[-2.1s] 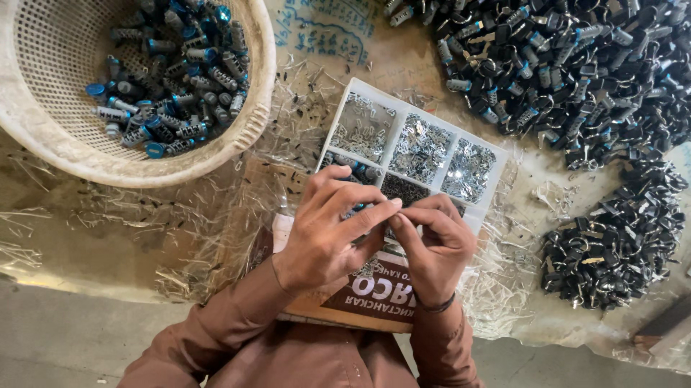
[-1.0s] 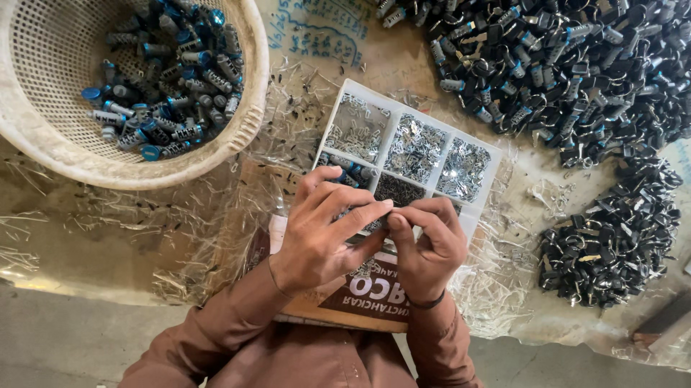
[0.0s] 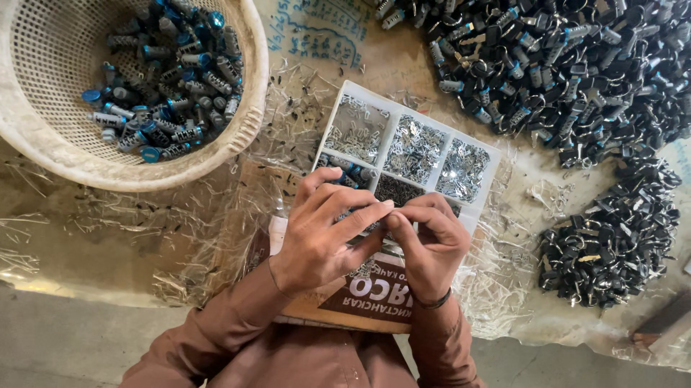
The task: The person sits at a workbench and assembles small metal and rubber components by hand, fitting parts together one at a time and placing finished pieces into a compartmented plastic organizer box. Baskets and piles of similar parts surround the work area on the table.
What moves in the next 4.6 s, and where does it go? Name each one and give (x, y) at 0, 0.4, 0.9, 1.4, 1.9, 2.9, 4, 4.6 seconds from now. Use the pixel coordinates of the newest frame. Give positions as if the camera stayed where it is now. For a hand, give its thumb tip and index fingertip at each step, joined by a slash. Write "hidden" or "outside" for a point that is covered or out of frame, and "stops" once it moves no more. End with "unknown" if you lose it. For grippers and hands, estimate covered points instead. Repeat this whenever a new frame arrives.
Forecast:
right hand: (391, 216)/(394, 212) (393, 212)/(399, 208) (399, 217)/(400, 213) (398, 204)/(417, 189) (405, 223)/(405, 219) (387, 219)/(394, 212) (395, 218)/(397, 214) (389, 225)/(394, 217)

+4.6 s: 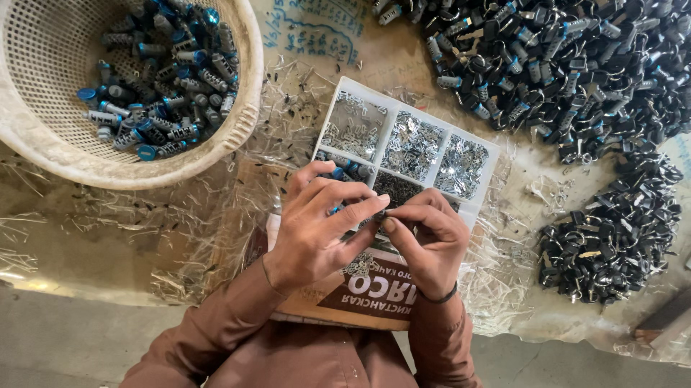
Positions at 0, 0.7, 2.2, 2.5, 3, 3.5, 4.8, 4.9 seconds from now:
grey lock cylinder with blue cap: hidden hidden (400, 301) (424, 335) (390, 343) (333, 308) (375, 331) (373, 329)
left hand: (371, 223)/(382, 200) (387, 252)/(396, 225) (403, 307)/(404, 293) (415, 336)/(428, 326) (389, 345)/(393, 330) (333, 318)/(327, 297) (365, 340)/(381, 319) (366, 335)/(383, 317)
right hand: (387, 222)/(392, 213) (390, 239)/(399, 216) (497, 269)/(509, 265) (494, 270)/(505, 267) (379, 332)/(395, 308) (351, 331)/(369, 303) (383, 324)/(388, 324) (382, 321)/(386, 321)

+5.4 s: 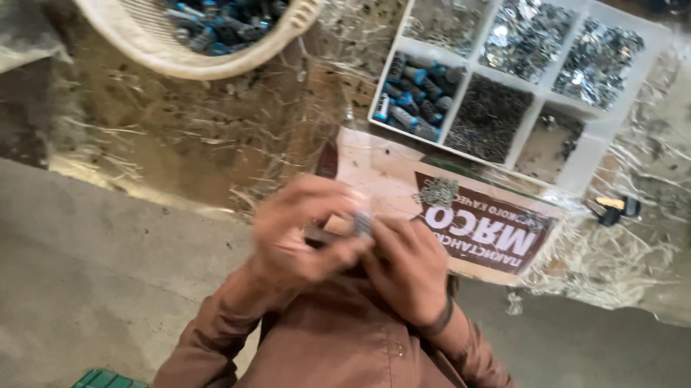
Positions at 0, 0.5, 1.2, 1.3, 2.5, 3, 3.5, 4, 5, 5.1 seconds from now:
grey lock cylinder with blue cap: (362, 224) (336, 222) (456, 267) (458, 267) (427, 229) (434, 240) (439, 245) (443, 258) (432, 240) (434, 241)
left hand: (360, 235)/(353, 202) (342, 236)/(328, 204) (444, 281)/(464, 249) (446, 280)/(465, 248) (419, 241)/(430, 208) (424, 251)/(436, 219) (422, 259)/(441, 227) (427, 270)/(448, 240) (422, 248)/(438, 220) (423, 249)/(440, 222)
right hand: (367, 251)/(374, 223) (404, 271)/(400, 261) (468, 270)/(485, 268) (467, 265)/(483, 261) (420, 260)/(466, 219) (418, 259)/(456, 224) (436, 292)/(443, 280) (447, 262)/(461, 263) (416, 264)/(441, 235) (421, 277)/(436, 258)

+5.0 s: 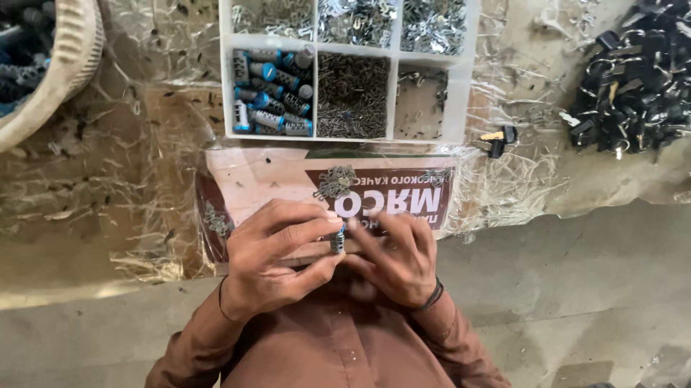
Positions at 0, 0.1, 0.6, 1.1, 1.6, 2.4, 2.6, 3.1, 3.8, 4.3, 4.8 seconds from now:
grey lock cylinder with blue cap: (338, 239) (341, 239) (350, 247) (348, 241) (354, 239) (148, 273) (210, 268) (326, 266) (363, 260) (370, 250) (379, 261)
left hand: (334, 250)/(334, 219) (336, 249)/(337, 220) (344, 259)/(347, 231) (344, 256)/(345, 224) (345, 254)/(352, 220) (166, 279)/(117, 262) (220, 272)/(189, 254) (323, 280)/(320, 251) (357, 272)/(362, 244) (362, 260)/(371, 232) (370, 278)/(378, 242)
right hand: (345, 258)/(355, 223) (352, 270)/(358, 247) (383, 221)/(388, 218) (371, 247)/(373, 246) (363, 250)/(371, 223) (250, 271)/(242, 223) (310, 280)/(295, 269) (352, 259)/(358, 258) (389, 238)/(397, 221) (385, 254)/(403, 235) (386, 267)/(391, 261)

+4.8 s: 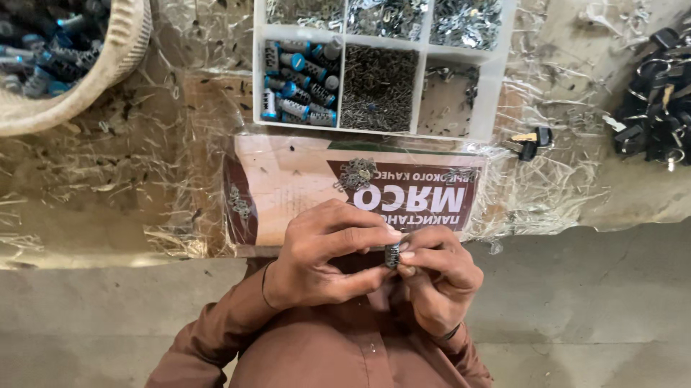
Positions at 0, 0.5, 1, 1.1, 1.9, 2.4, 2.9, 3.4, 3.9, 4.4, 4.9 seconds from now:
grey lock cylinder with blue cap: (392, 254) (392, 242) (388, 222) (388, 213) (396, 220) (391, 226) (402, 235) (385, 230) (377, 226) hidden hidden
black-headed keys on a ring: (531, 141) (531, 141) (542, 141) (535, 139) (432, 224) (440, 229) (416, 228) (409, 224) (398, 225) hidden hidden
left hand: (382, 271)/(391, 234) (376, 248)/(395, 226) (383, 229)/(391, 207) (386, 227)/(392, 203) (392, 228)/(401, 213) (389, 238)/(397, 227) (395, 237)/(402, 227) (391, 243)/(392, 220) (371, 244)/(370, 218) (264, 187)/(248, 152) (321, 89)/(321, 51)
right hand: (400, 263)/(405, 256) (401, 252)/(406, 228) (537, 139)/(562, 128) (533, 143)/(559, 129) (439, 233)/(462, 230) (447, 237)/(471, 234) (418, 234)/(433, 229) (416, 227)/(427, 220) (407, 223)/(414, 215) (513, 146)/(535, 85) (484, 201)/(475, 169)

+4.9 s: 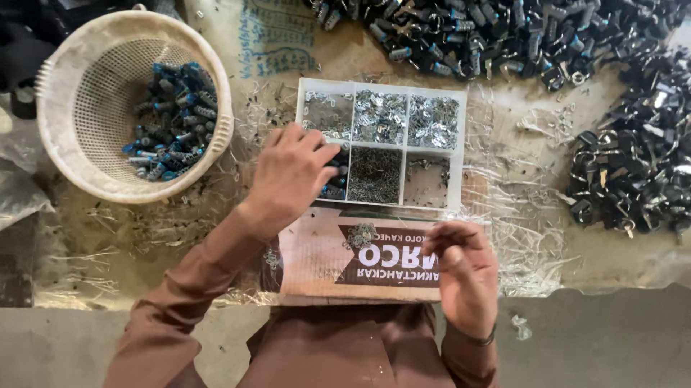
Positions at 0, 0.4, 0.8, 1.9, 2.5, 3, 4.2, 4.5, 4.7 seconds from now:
grey lock cylinder with blue cap: hidden hidden (385, 238) (352, 169) (347, 169) (350, 168) (351, 174) stops
left hand: (334, 175)/(334, 152) (353, 152)/(337, 144) (365, 254)/(382, 236) (353, 185)/(351, 155) (348, 184)/(346, 154) (347, 183)/(352, 153) (350, 189)/(350, 157) (351, 188)/(352, 162) (351, 188)/(354, 163)
right hand: (453, 253)/(447, 229) (411, 247)/(408, 226) (399, 235)/(398, 219) (368, 165)/(371, 158) (370, 171)/(368, 165) (367, 172)/(366, 162) (374, 177)/(373, 176) (371, 181)/(370, 176) (370, 183)/(370, 177)

